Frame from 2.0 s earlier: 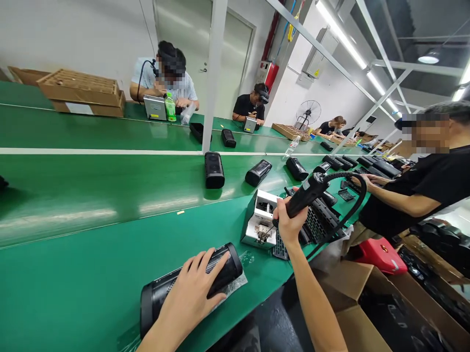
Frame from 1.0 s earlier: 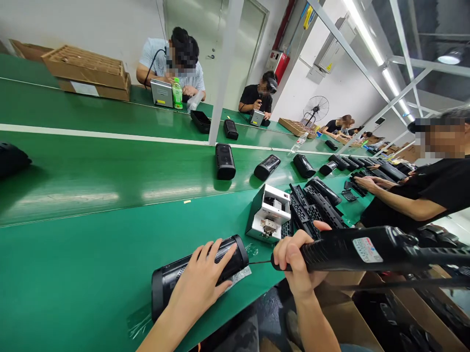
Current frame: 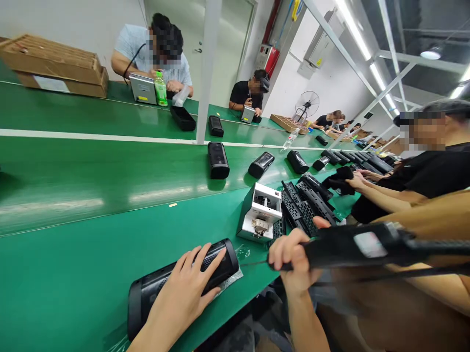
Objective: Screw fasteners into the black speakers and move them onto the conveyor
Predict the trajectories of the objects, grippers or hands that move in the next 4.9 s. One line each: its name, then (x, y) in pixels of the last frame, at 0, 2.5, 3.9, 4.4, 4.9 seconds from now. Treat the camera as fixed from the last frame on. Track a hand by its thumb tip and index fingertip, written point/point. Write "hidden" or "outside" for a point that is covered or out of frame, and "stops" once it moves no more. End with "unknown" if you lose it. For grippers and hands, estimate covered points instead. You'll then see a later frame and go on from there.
black electric screwdriver: (349, 245) (360, 296) hidden (222, 323) hidden
black speaker: (184, 286) (190, 277) (190, 277) (191, 280) (184, 280)
left hand: (210, 280)/(226, 250) (194, 294)/(201, 257) (166, 308)/(155, 274) (165, 311)/(156, 281) (160, 302)/(150, 273)
right hand: (289, 241)/(292, 229) (323, 302)/(295, 258) unknown

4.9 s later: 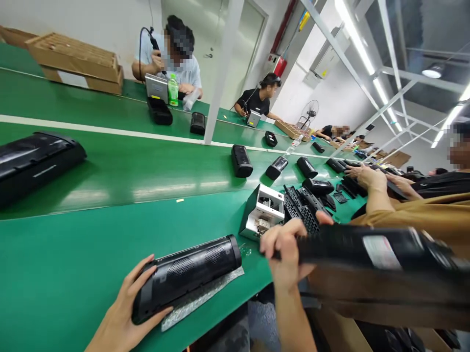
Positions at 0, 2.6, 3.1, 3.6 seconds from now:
black speaker: (187, 277) (206, 265) (188, 263) (167, 170)
left hand: (163, 297)/(156, 266) (181, 321)/(164, 279) (161, 305)/(141, 267) (160, 175)/(145, 165)

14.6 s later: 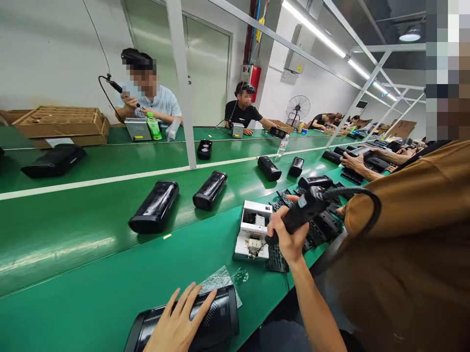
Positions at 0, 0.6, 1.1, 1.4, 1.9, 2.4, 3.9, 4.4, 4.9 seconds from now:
black electric screwdriver: (303, 211) (290, 228) (265, 220) (257, 225) (285, 232) (318, 240) (239, 235) hidden hidden
right hand: (274, 214)/(288, 201) (258, 230)/(269, 218) (229, 233)/(241, 213) (224, 237)/(236, 218) unknown

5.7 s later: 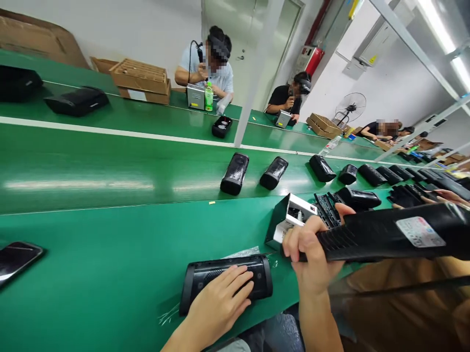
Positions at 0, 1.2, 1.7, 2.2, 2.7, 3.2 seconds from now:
black electric screwdriver: (382, 236) (252, 226) (311, 242) (409, 268) (350, 215) (310, 214)
left hand: (249, 294)/(254, 284) (250, 298)/(252, 288) (241, 300)/(255, 289) (247, 292)/(252, 281) stops
right hand: (302, 226)/(325, 209) (205, 237)/(221, 220) unknown

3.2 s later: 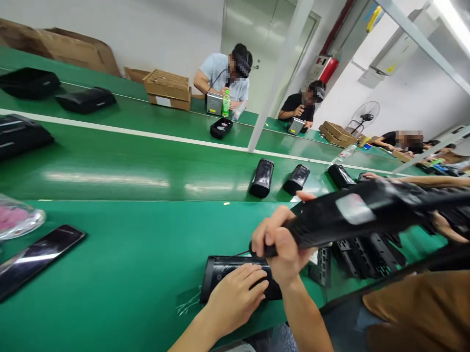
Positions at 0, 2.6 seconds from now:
black electric screwdriver: (338, 215) (239, 230)
right hand: (280, 225)/(293, 201) (199, 254)/(212, 225)

